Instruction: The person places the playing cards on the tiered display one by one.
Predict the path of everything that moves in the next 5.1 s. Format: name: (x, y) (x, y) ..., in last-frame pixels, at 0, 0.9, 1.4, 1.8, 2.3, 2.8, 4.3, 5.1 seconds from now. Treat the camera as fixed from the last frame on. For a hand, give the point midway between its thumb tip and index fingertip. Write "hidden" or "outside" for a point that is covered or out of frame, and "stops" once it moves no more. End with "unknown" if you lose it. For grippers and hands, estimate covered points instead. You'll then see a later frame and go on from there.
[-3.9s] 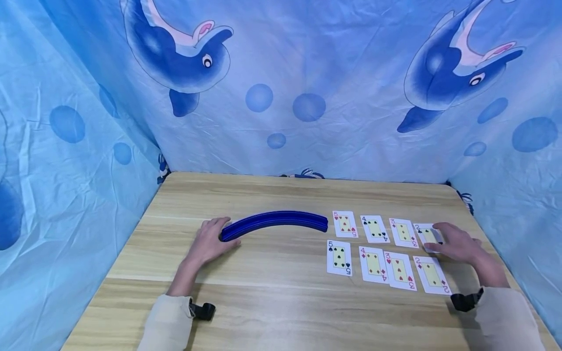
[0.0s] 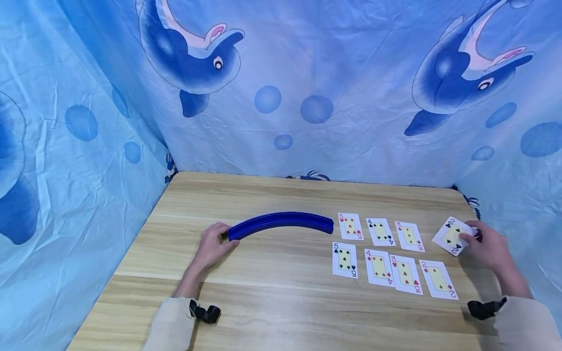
two of spades playing card: (453, 236) (441, 218) (419, 212) (405, 209) (382, 206) (361, 205) (318, 202) (287, 202)
right hand: (463, 231) (450, 216) (428, 210) (414, 207) (389, 203) (368, 201) (319, 197) (287, 197)

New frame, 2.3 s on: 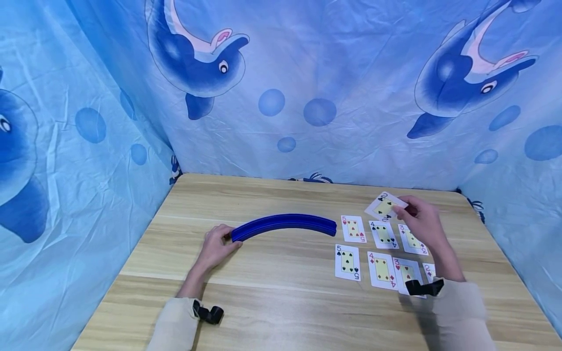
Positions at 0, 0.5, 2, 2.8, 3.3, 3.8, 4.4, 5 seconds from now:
two of spades playing card: (385, 208) (364, 207) (321, 203) (291, 204) (271, 207) (255, 211) (248, 216) (246, 217)
right hand: (392, 205) (371, 203) (322, 199) (290, 198) (269, 202) (252, 206) (245, 211) (251, 205)

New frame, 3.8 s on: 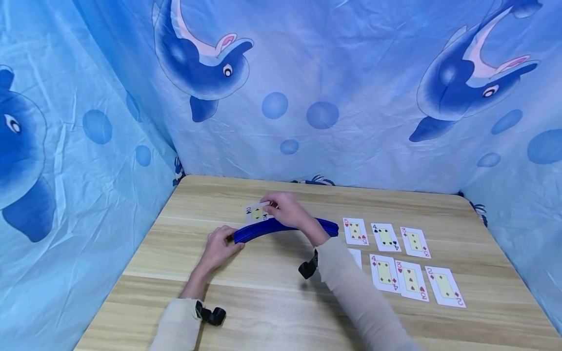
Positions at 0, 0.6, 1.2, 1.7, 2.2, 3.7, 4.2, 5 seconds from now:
right hand: (255, 208) (248, 213) (254, 207) (275, 204) (300, 213) (374, 238) (401, 250) (429, 277)

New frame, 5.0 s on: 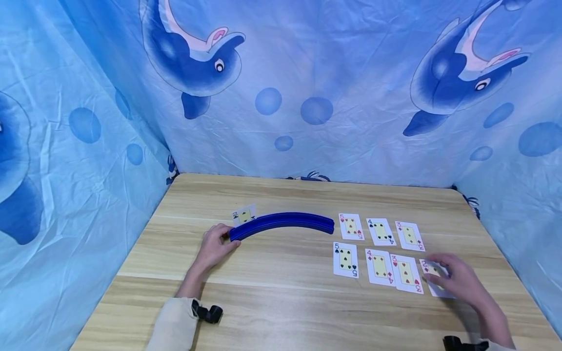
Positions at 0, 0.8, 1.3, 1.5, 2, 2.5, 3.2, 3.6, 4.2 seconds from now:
two of diamonds playing card: (436, 277) (440, 276) (439, 277) (439, 277) (441, 275) (448, 276) (451, 275) (447, 268) (427, 251)
right hand: (424, 271) (431, 282) (431, 282) (432, 282) (435, 273) (447, 271) (463, 267) (459, 264) (438, 248)

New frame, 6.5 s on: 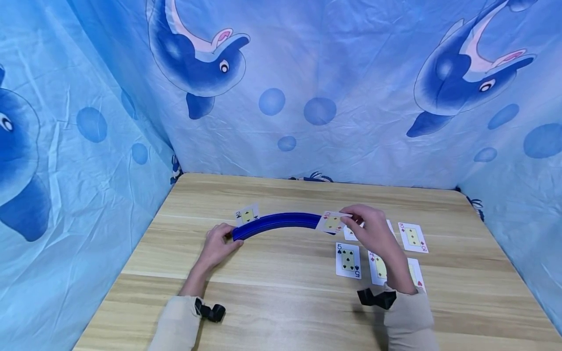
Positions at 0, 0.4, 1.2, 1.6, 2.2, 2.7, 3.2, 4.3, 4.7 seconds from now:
two of diamonds playing card: (332, 222) (316, 222) (286, 224) (271, 225) (255, 226) (251, 229) (250, 227) stops
right hand: (337, 217) (319, 217) (287, 218) (271, 218) (255, 219) (250, 221) (249, 221) (261, 215) (276, 213)

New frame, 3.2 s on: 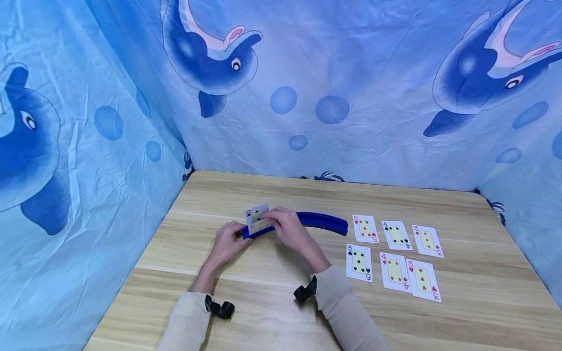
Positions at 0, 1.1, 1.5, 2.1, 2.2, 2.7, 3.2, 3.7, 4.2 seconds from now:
right hand: (258, 220) (270, 215) (286, 213) (321, 216) (326, 217) (354, 222) (388, 221) (411, 224) (425, 231)

